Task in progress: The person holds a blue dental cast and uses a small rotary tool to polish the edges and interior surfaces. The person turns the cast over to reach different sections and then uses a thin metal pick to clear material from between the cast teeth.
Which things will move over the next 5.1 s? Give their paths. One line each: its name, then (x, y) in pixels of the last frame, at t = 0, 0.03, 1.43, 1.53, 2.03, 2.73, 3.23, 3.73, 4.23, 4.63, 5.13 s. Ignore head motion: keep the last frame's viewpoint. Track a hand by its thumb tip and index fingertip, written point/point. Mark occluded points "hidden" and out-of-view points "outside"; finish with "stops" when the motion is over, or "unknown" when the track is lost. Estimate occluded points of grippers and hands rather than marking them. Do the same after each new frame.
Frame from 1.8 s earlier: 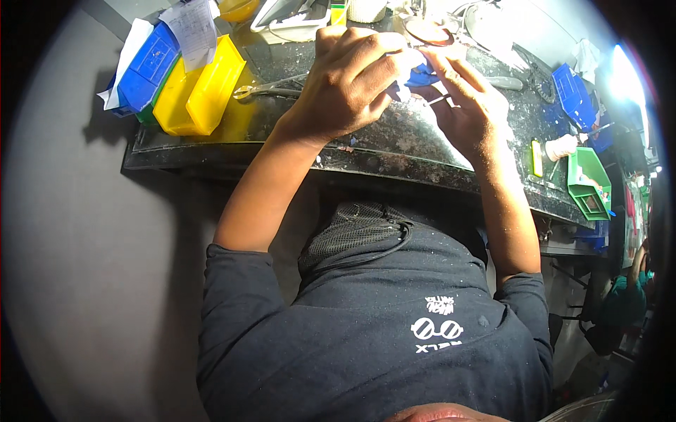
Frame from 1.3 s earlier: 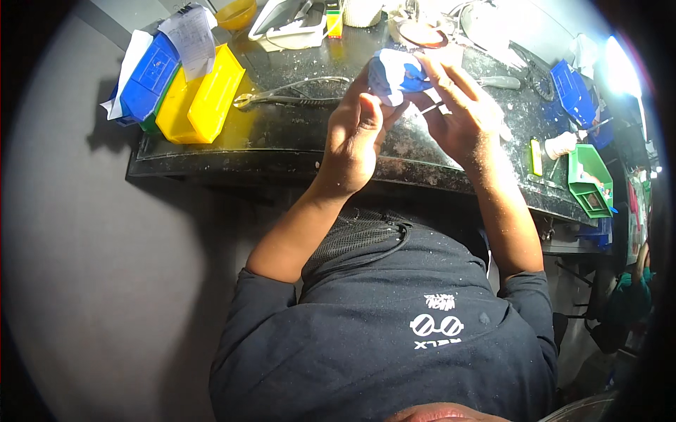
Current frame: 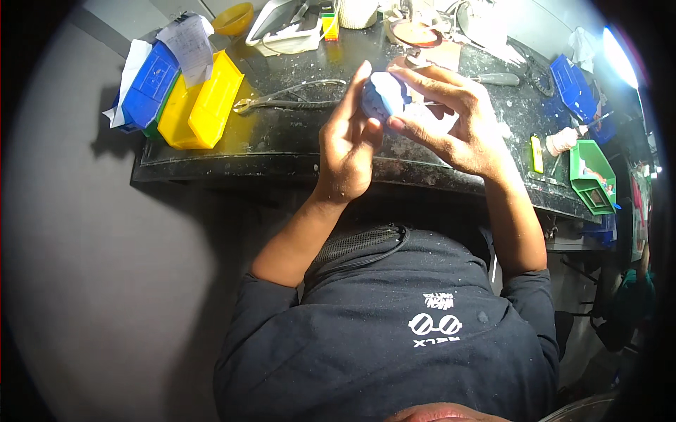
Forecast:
light blue dental cast: (389, 95) (389, 96) (390, 151) (389, 154) hidden hidden hidden hidden hidden hidden hidden
darker blue dental cast with white tooth: (371, 101) (371, 102) (422, 138) (419, 140) hidden hidden hidden (436, 161) (436, 167) (434, 173) (434, 173)
thin metal dental pick: hidden hidden (514, 189) (502, 193) (486, 193) (485, 196) (486, 156) (479, 135) (476, 127) (473, 124) (469, 120)
left hand: (380, 117)/(366, 69) (383, 121)/(366, 68) (391, 231)/(370, 129) (393, 235)/(373, 137) unknown
right hand: (397, 125)/(397, 71) (397, 127)/(397, 72) (526, 214)/(539, 194) (518, 213)/(529, 202) (505, 202)/(511, 204) (498, 212)/(510, 209) (450, 181)/(453, 127) (436, 170)/(435, 138) (439, 172)/(435, 141) (443, 178)/(439, 136) (440, 182)/(444, 112)

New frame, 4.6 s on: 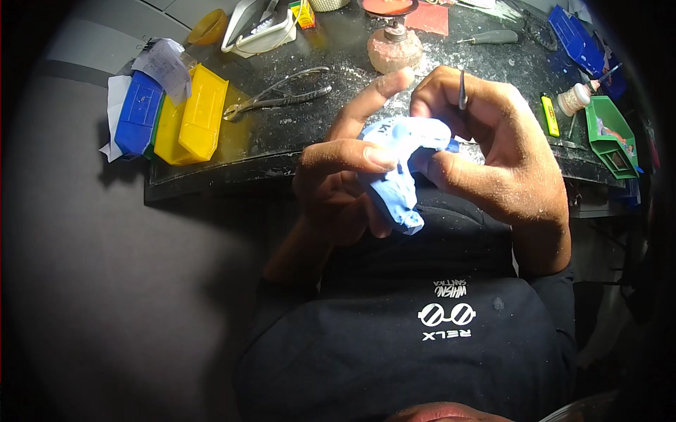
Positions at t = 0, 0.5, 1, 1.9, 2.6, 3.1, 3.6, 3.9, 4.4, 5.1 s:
light blue dental cast: hidden hidden (372, 144) (313, 62) (320, 69) stops
darker blue dental cast with white tooth: (425, 156) (426, 156) (410, 129) (340, 41) (345, 51) stops
thin metal dental pick: (463, 93) (458, 88) (530, 55) outside (462, 3) (456, 10) (458, 10) (438, 17) (419, 15) outside
right hand: (435, 161)/(425, 113) (434, 166)/(426, 85) (493, 97)/(468, 54) outside (475, 3)/outside (467, 16)/outside (472, 20)/outside (460, 13)/outside (427, 8)/(421, 4) outside

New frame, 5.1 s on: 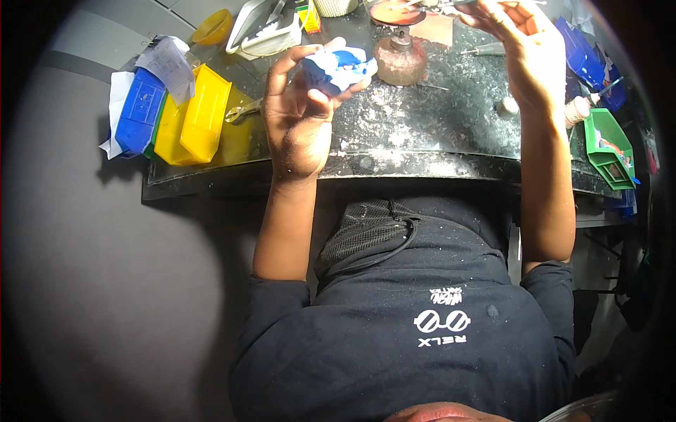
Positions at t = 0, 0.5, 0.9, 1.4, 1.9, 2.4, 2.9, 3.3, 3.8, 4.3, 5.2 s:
light blue dental cast: (327, 76) (382, 82) (408, 87) (419, 95) (423, 98) (425, 100) (457, 189) (466, 211) (462, 213) (397, 163) (387, 158)
darker blue dental cast with white tooth: (351, 59) (363, 91) (394, 95) (407, 104) (410, 107) (410, 109) (434, 196) (445, 220) (439, 221) (427, 146) (419, 148)
thin metal dental pick: (470, 2) (469, 11) (472, 25) (469, 36) (462, 39) (517, 30) (538, 166) (533, 184) (527, 191) (460, 103) (466, 106)
left hand: (318, 91)/(306, 43) (390, 114)/(406, 102) (408, 122)/(426, 107) (416, 127)/(431, 117) (416, 129)/(430, 121) (417, 141)/(432, 130) (446, 241)/(454, 130) (460, 251)/(470, 168) (459, 266)/(472, 174) (397, 213)/(385, 162) (387, 204)/(367, 134)
right hand: outside (483, 14)/(475, 7) (488, 25)/(480, 16) (491, 32)/(478, 21) (469, 33)/(462, 23) (531, 23)/(503, 5) (475, 194)/(466, 141) (487, 201)/(462, 164) (467, 199)/(453, 164) (432, 161)/(424, 121) (432, 162)/(428, 113)

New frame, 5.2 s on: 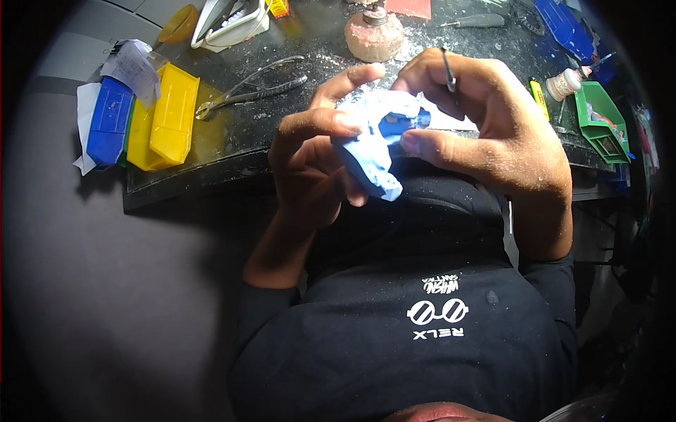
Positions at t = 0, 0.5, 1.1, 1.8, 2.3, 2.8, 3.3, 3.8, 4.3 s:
light blue dental cast: (367, 139) (351, 121) (363, 134) (360, 136) (367, 143) (372, 161) (547, 165) hidden hidden
darker blue dental cast with white tooth: (401, 126) (392, 112) (400, 115) (404, 122) (410, 125) (416, 142) (614, 158) hidden hidden
thin metal dental pick: (451, 78) (472, 76) (475, 79) (495, 135) (498, 139) (516, 169) (644, 270) hidden hidden
left hand: (370, 191)/(342, 115) (340, 173)/(332, 72) (365, 165)/(348, 88) (342, 170)/(341, 76) (356, 178)/(349, 84) (366, 233)/(364, 125) (444, 309)/(539, 23) unknown
right hand: (418, 140)/(409, 88) (423, 131)/(406, 86) (425, 127)/(404, 82) (410, 147)/(410, 95) (415, 147)/(418, 100) (413, 159)/(413, 99) unknown

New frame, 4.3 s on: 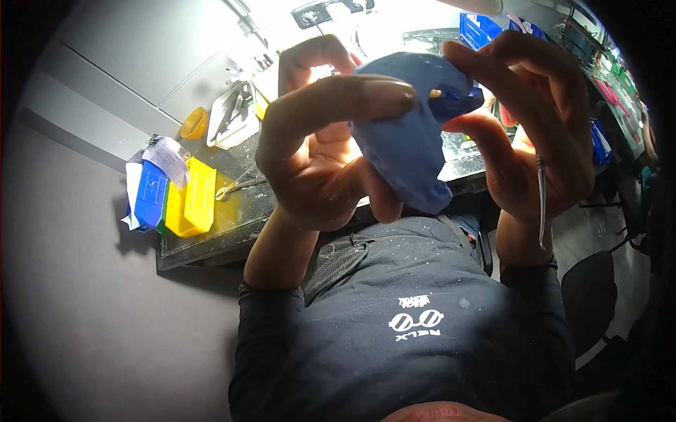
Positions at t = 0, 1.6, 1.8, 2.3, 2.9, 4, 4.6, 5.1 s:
light blue dental cast: (404, 127) (345, 141) (347, 118) (387, 148) (353, 160) stops
darker blue dental cast with white tooth: (454, 103) (338, 167) (327, 161) (328, 192) (341, 194) (310, 177) (318, 200) (313, 202)
thin metal dental pick: (542, 181) (428, 140) (430, 130) (412, 151) (428, 190) (371, 129) (392, 168) (377, 179)
left hand: (392, 252)/(349, 79) (362, 182)/(327, 139) (352, 189)/(293, 141) (347, 228)/(303, 179) (325, 215)/(335, 164) (313, 191)/(302, 160) (314, 220)/(315, 172) (289, 210)/(318, 166)
right hand: (444, 130)/(450, 51) (361, 195)/(357, 111) (367, 158)/(367, 88) (401, 169)/(403, 135) (373, 184)/(363, 161) (334, 148)/(334, 132) (336, 187)/(319, 169) (337, 181)/(315, 168)

